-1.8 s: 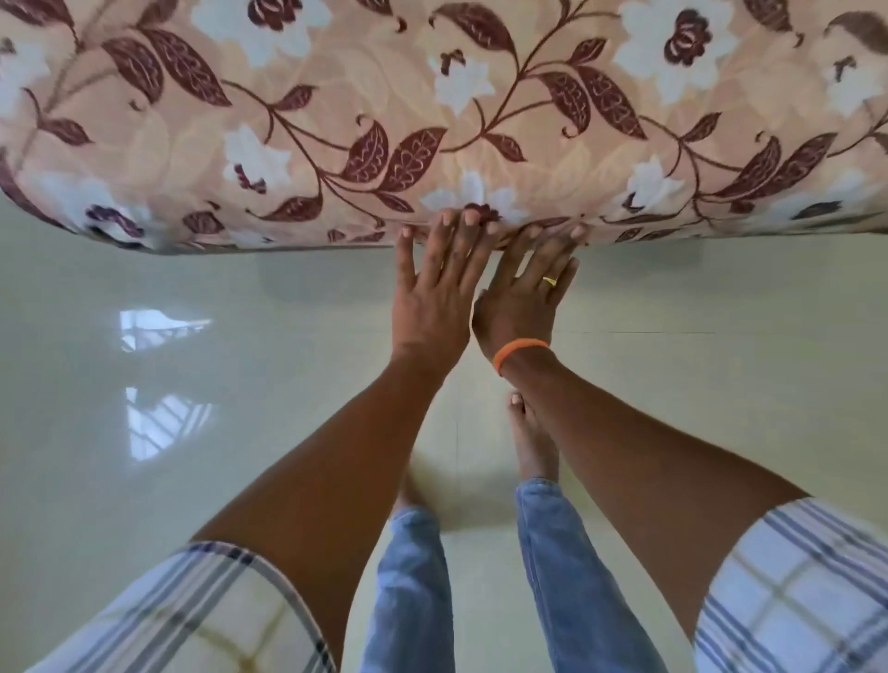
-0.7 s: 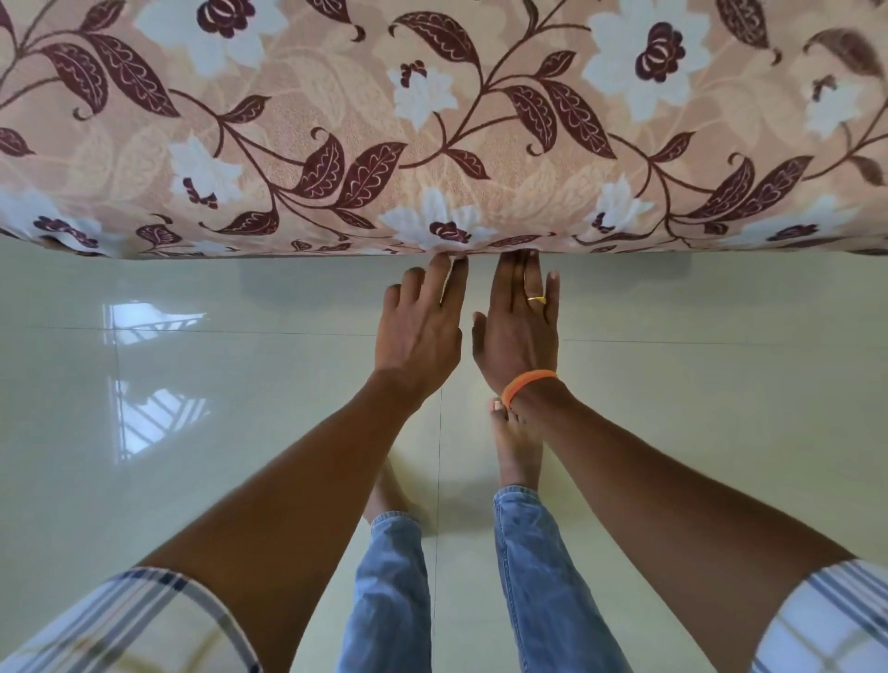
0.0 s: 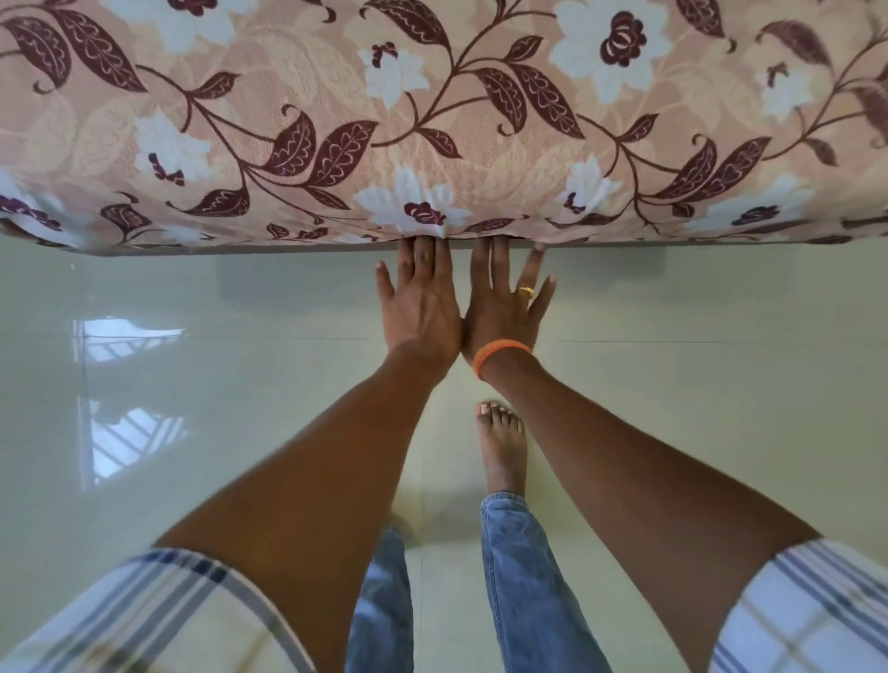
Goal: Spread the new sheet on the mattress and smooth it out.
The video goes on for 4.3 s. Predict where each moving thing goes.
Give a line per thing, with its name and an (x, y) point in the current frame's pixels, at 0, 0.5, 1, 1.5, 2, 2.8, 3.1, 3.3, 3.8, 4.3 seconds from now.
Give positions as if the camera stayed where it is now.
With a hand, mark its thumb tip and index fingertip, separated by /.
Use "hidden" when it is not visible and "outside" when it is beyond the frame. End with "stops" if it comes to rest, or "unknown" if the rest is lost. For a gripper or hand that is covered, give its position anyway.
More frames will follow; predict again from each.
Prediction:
peach floral bedsheet: (437, 122) (451, 95) (512, 98) (546, 61) outside outside outside outside outside outside
left hand: (442, 289)/(432, 226) (454, 295)/(457, 246) (540, 297)/(565, 239) (567, 272)/(571, 261) (664, 159)/(634, 79) (886, 244)/(809, 143) outside outside (799, 305)/(799, 254) (877, 267)/(864, 240)
right hand: (471, 297)/(484, 235) (468, 305)/(488, 239) (573, 314)/(588, 249) (576, 296)/(586, 246) (657, 189)/(699, 83) outside outside outside (866, 276)/(852, 219) outside/(872, 261)

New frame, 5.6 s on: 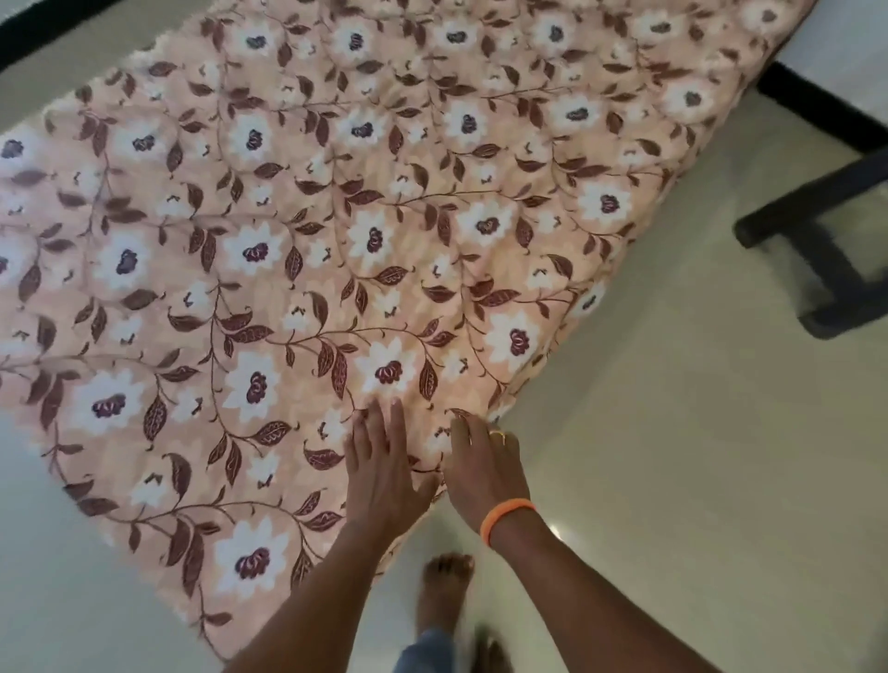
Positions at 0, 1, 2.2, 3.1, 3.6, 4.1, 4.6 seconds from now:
peach floral bedsheet: (347, 243) (393, 302) (347, 368) (365, 330) (379, 310) (393, 303) (396, 288)
left hand: (441, 465)/(391, 401) (479, 541)/(426, 500) (401, 579)/(389, 552) (383, 596)/(368, 583) (464, 499)/(446, 461) (465, 481)/(456, 456) (490, 461)/(476, 421)
right hand: (447, 466)/(455, 422) (494, 482)/(452, 443) (427, 541)/(395, 504) (450, 519)/(412, 494) (484, 489)/(458, 460) (473, 465)/(460, 463) (503, 442)/(485, 415)

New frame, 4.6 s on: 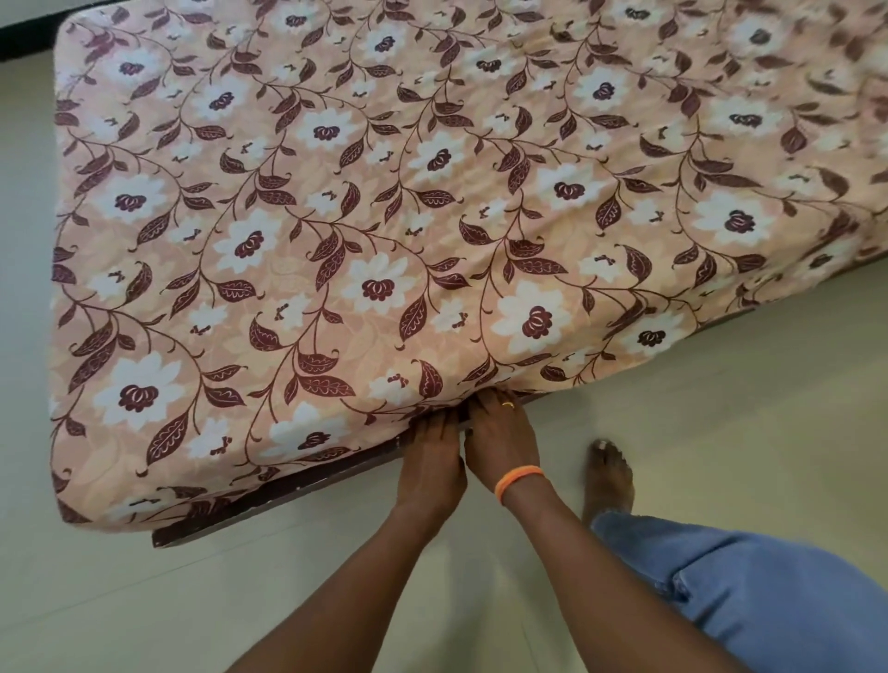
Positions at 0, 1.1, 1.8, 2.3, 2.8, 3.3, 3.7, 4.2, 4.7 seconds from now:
peach floral bedsheet: (437, 215) (481, 174) (514, 175) (558, 176) (617, 152) (638, 141) (657, 133) (659, 135) (645, 140)
left hand: (447, 460)/(455, 407) (522, 448)/(522, 393) (555, 426)/(531, 366) (610, 394)/(622, 338) (672, 384)/(618, 331) (653, 376)/(624, 335) (688, 379)/(681, 333) (710, 371)/(680, 320) (669, 390)/(647, 347)
right hand: (473, 447)/(469, 407) (565, 436)/(558, 376) (556, 414)/(541, 356) (644, 392)/(638, 338) (642, 338)/(621, 311) (677, 356)/(640, 336) (743, 344)/(734, 296) (715, 319)/(710, 282) (738, 350)/(726, 321)

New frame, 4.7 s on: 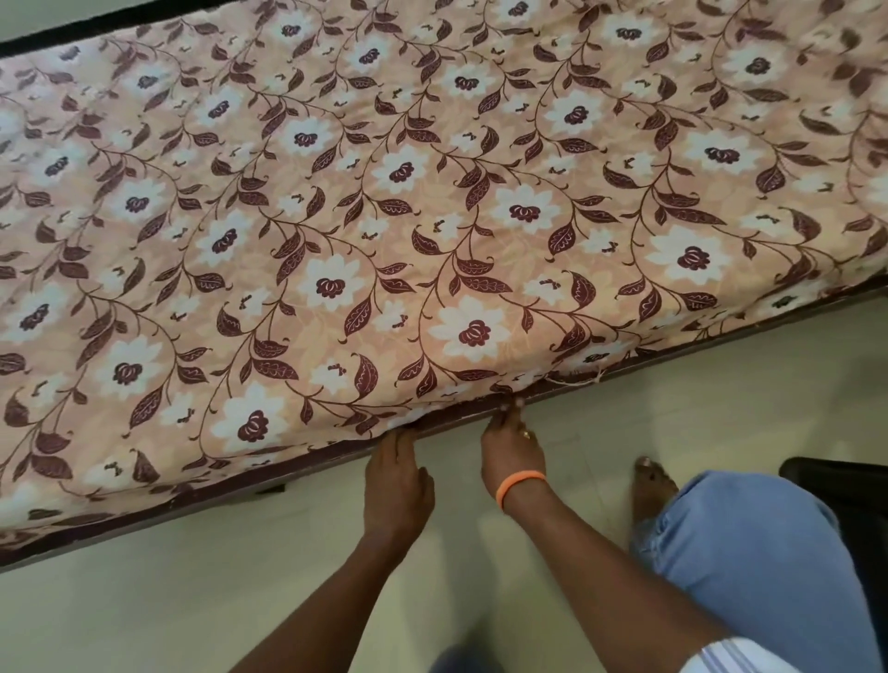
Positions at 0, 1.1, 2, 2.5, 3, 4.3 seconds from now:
peach floral bedsheet: (423, 229) (398, 234) (408, 230) (482, 210) (562, 194) (633, 165)
left hand: (421, 482)/(410, 436) (411, 464)/(397, 414) (413, 465)/(404, 420) (539, 429)/(552, 380) (580, 409)/(582, 368) (678, 384)/(656, 335)
right hand: (499, 448)/(505, 412) (409, 445)/(402, 403) (427, 464)/(407, 412) (571, 434)/(581, 376) (586, 387)/(579, 357) (676, 363)/(674, 324)

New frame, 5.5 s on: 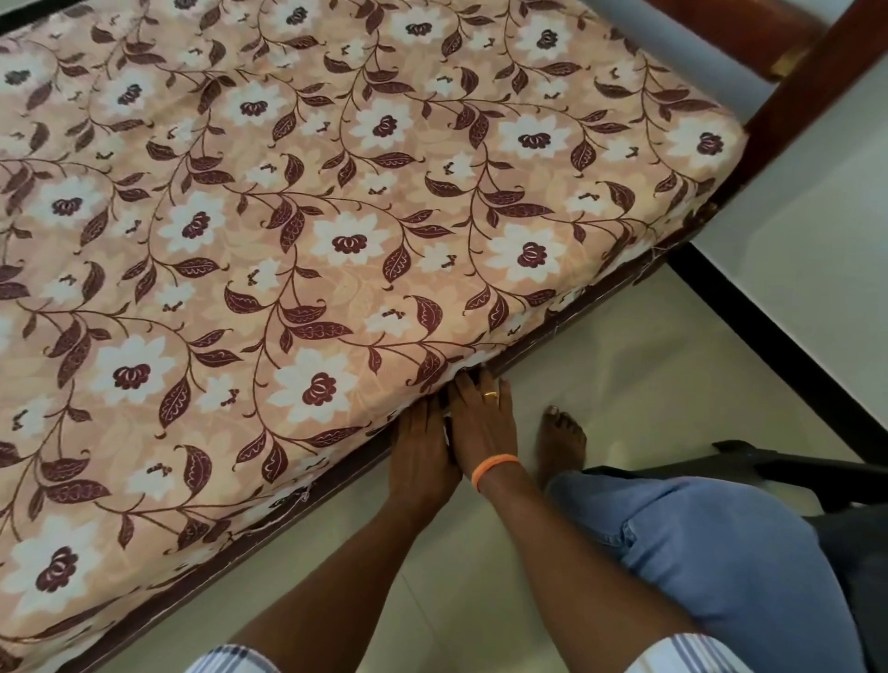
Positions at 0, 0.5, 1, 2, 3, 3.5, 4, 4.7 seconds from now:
peach floral bedsheet: (305, 250) (302, 239) (333, 228) (351, 227) (369, 207) (344, 208) (272, 205) (273, 217)
left hand: (457, 450)/(436, 400) (440, 444)/(449, 427) (485, 435)/(489, 380) (503, 383)/(499, 342) (516, 375)/(529, 323) (507, 383)/(519, 382) (454, 374)/(421, 314) (433, 348)/(390, 301)
right hand: (453, 427)/(454, 382) (460, 426)/(457, 400) (495, 368)/(517, 331) (517, 336)/(532, 312) (556, 327)/(564, 304) (541, 332)/(577, 319) (499, 357)/(487, 287) (418, 315)/(425, 278)

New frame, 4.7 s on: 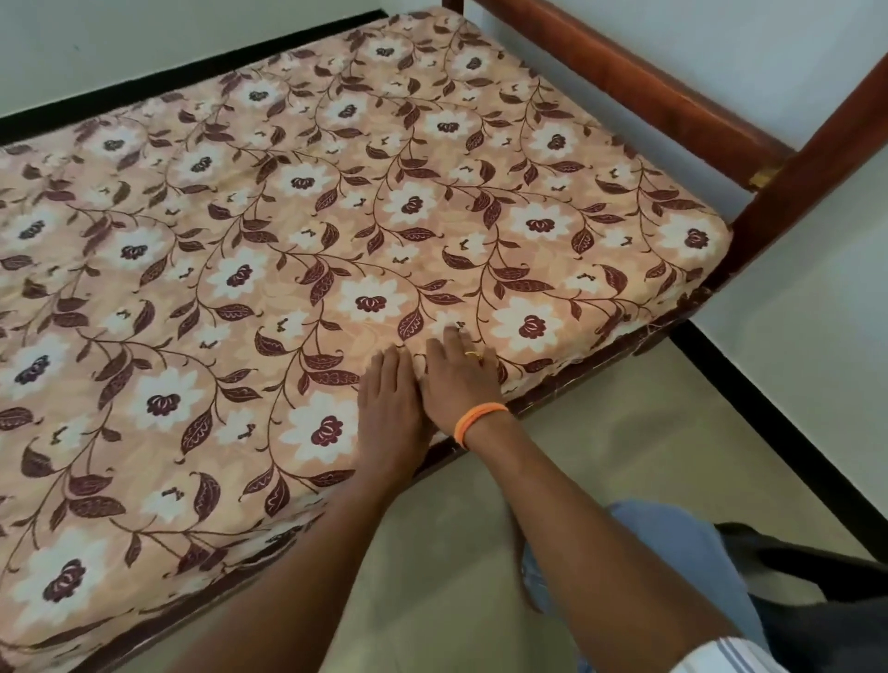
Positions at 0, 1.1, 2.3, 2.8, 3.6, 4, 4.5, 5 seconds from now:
peach floral bedsheet: (305, 278) (292, 139) (433, 191) (433, 202) (402, 183) (385, 158) (369, 153) (362, 128)
left hand: (433, 402)/(399, 356) (398, 178)/(375, 174) (515, 225)/(485, 208) (566, 241)/(532, 226) (452, 182)/(418, 168) (459, 155)/(432, 158) (428, 142)/(402, 140) (413, 107)/(385, 98)
right hand: (422, 370)/(432, 338) (451, 175)/(457, 167) (541, 222)/(546, 199) (656, 206)/(686, 184) (487, 165)/(489, 141) (502, 127)/(516, 113) (476, 101)/(494, 76) (409, 92)/(399, 76)

